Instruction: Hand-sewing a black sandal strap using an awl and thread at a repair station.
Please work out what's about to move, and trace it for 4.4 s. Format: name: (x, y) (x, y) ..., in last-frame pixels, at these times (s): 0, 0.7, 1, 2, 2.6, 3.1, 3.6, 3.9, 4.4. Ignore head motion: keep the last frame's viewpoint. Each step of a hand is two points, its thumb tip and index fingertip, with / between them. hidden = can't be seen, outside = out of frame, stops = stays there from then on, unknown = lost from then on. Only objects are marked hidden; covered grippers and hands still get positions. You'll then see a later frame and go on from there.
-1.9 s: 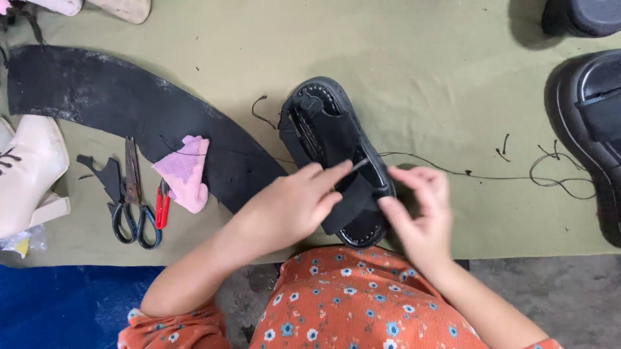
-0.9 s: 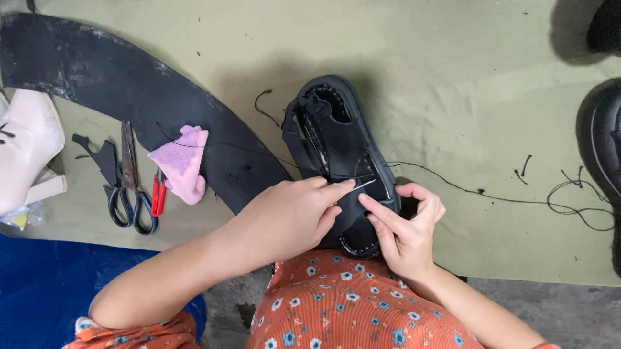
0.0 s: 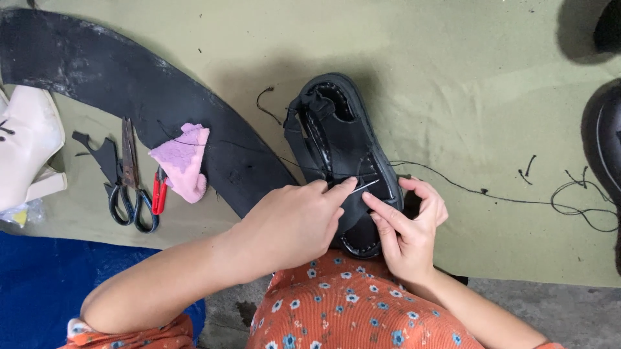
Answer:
black sandal with stitched sole: (343, 163) (345, 156) (345, 149) (357, 135) (332, 176) (350, 158) (347, 159) (341, 163) (338, 168)
wooden-handled awl: (347, 194) (352, 191) (356, 189) (366, 181) (336, 199) (351, 186) stops
left hand: (336, 208)/(350, 183) (332, 211)/(337, 204) (334, 212)/(339, 203) (349, 199)/(351, 200) (326, 227)/(328, 207) (340, 209)/(331, 191) (342, 200)/(328, 186) (346, 200)/(327, 190) (348, 198)/(327, 202)
right hand: (377, 213)/(367, 195) (370, 208)/(372, 196) (371, 203)/(373, 194) (375, 195)/(377, 188) (376, 210)/(377, 191) (326, 247)/(362, 191) (341, 238)/(363, 190) (348, 245)/(362, 192) (358, 227)/(350, 227)

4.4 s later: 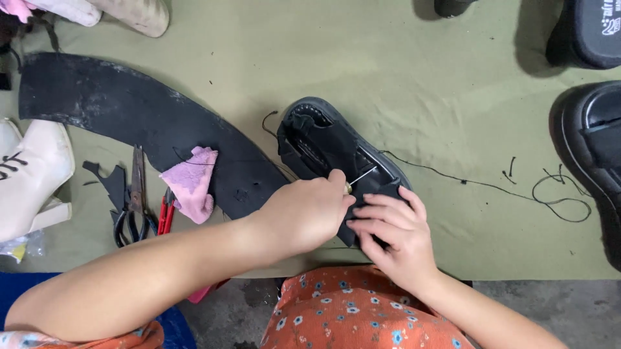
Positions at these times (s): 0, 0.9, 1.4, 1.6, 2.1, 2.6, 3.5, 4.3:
black sandal with stitched sole: (341, 168) (351, 152) (352, 141) (354, 141) (355, 139) (356, 138) (353, 141) (341, 185)
wooden-handled awl: (347, 187) (356, 180) (361, 179) (362, 171) (369, 172) (375, 166) (375, 161) (326, 210)
long black thread: (463, 181) (463, 181) (463, 181) (463, 181) (463, 181) (463, 181) (463, 181) (414, 195)
left hand: (350, 199)/(331, 204) (354, 195)/(340, 186) (363, 189)/(349, 190) (345, 183)/(344, 169) (362, 183)/(356, 181) (361, 176)/(363, 174) (370, 168)/(360, 168) (323, 221)/(315, 214)
right hand: (361, 226)/(354, 226) (354, 218)/(382, 181) (358, 202)/(382, 176) (357, 206)/(382, 175) (361, 201)/(384, 174) (367, 200)/(387, 177) (361, 205)/(387, 181) (414, 205)/(409, 200)

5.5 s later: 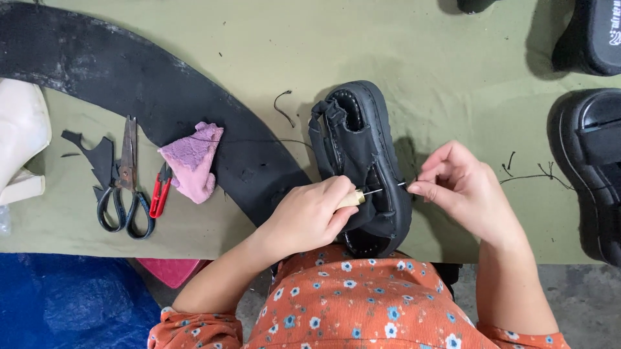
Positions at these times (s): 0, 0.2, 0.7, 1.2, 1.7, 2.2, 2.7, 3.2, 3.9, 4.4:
black sandal with stitched sole: (362, 168) (361, 168) (362, 167) (363, 170) (359, 176) (359, 185) (357, 187) (357, 186) (359, 178) (360, 174)
wooden-handled awl: (356, 197) (356, 197) (357, 197) (356, 200) (357, 209) (356, 222) (344, 228) (350, 217) (355, 211) (360, 204)
long black thread: (415, 182) (415, 181) (415, 180) (416, 189) (443, 196) (442, 207) (441, 206) (447, 203) (457, 214) (459, 215)
left hand: (353, 209)/(341, 200) (352, 209)/(341, 200) (354, 207)/(342, 199) (353, 212)/(349, 198) (361, 218)/(355, 198) (358, 228)/(362, 202) (343, 230)/(355, 213) (351, 225)/(370, 202) (360, 218)/(366, 202) (369, 209)/(368, 195)
right hand: (413, 188)/(429, 175) (412, 186)/(421, 176) (410, 186)/(416, 185) (417, 192)/(419, 194) (393, 219)/(415, 215) (377, 225)/(411, 220) (374, 231)/(403, 217) (385, 229)/(412, 220) (383, 221)/(399, 193) (385, 215)/(398, 186)

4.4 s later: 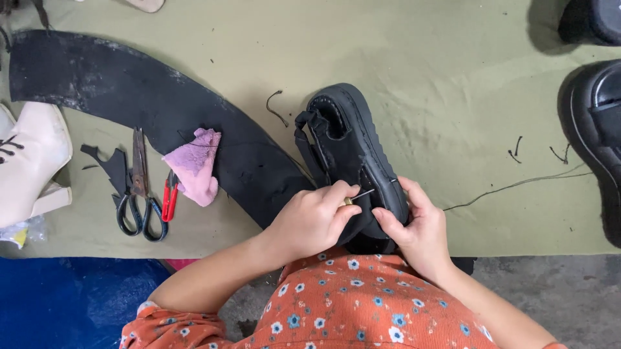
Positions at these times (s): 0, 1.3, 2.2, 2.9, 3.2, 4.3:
wooden-handled awl: (347, 201) (332, 220) (339, 181) (337, 168) (341, 170) (338, 173)
long black thread: (457, 207) (453, 206) (471, 216) stops
left hand: (356, 206)/(357, 191) (326, 230)/(345, 201) (336, 192)/(351, 172) (336, 171)/(347, 161) (337, 179)/(341, 169) (327, 171)/(341, 167)
right hand: (379, 210)/(392, 179) (386, 210)/(394, 189) (395, 181)/(403, 162) (385, 173)/(390, 165) stops

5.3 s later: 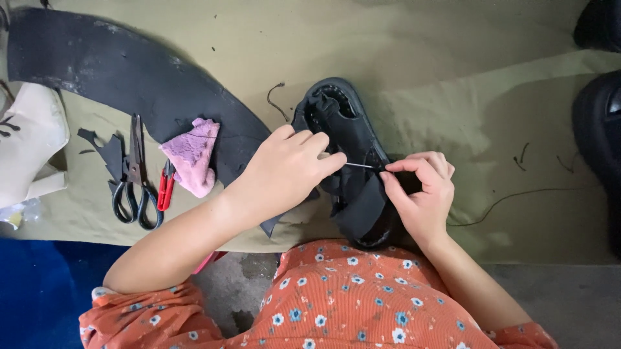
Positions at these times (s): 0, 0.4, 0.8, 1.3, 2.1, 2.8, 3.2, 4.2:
wooden-handled awl: (334, 161) (336, 154) (341, 178) (341, 177) (344, 173) (342, 172) (335, 168) (338, 167)
left hand: (329, 164)/(335, 162) (328, 153)/(340, 150) (330, 178)/(343, 174) (329, 184)/(340, 175) (331, 183)/(341, 172) (330, 178)/(340, 171) (326, 172)/(336, 167) (334, 174)/(342, 165)

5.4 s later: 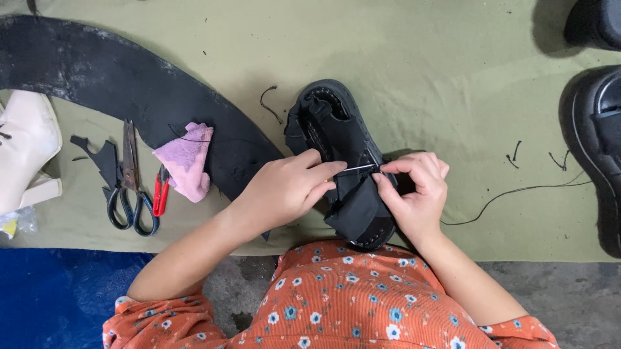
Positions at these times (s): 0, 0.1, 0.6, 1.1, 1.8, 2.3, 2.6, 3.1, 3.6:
wooden-handled awl: (335, 173) (334, 173) (327, 173) (370, 159) (375, 158) (368, 163) (335, 148) (336, 193) (336, 189)
long black thread: (466, 222) (466, 222) (466, 223) (470, 222) (477, 225) (478, 226) (475, 228) (462, 225) (462, 224)
left hand: (332, 184)/(341, 169) (332, 184)/(342, 169) (320, 180)/(329, 168) (373, 166)/(366, 162) (386, 165)/(377, 160) (372, 170)/(365, 165) (335, 168)/(346, 141) (327, 209)/(342, 186) (327, 204)/(343, 182)
right hand: (375, 172)/(384, 169) (375, 172)/(383, 169) (379, 176)/(375, 175) (382, 178)/(379, 177) (389, 178)/(383, 179) (389, 178)/(382, 179) (387, 172)/(390, 167) (373, 171)/(381, 170) (373, 171)/(381, 171)

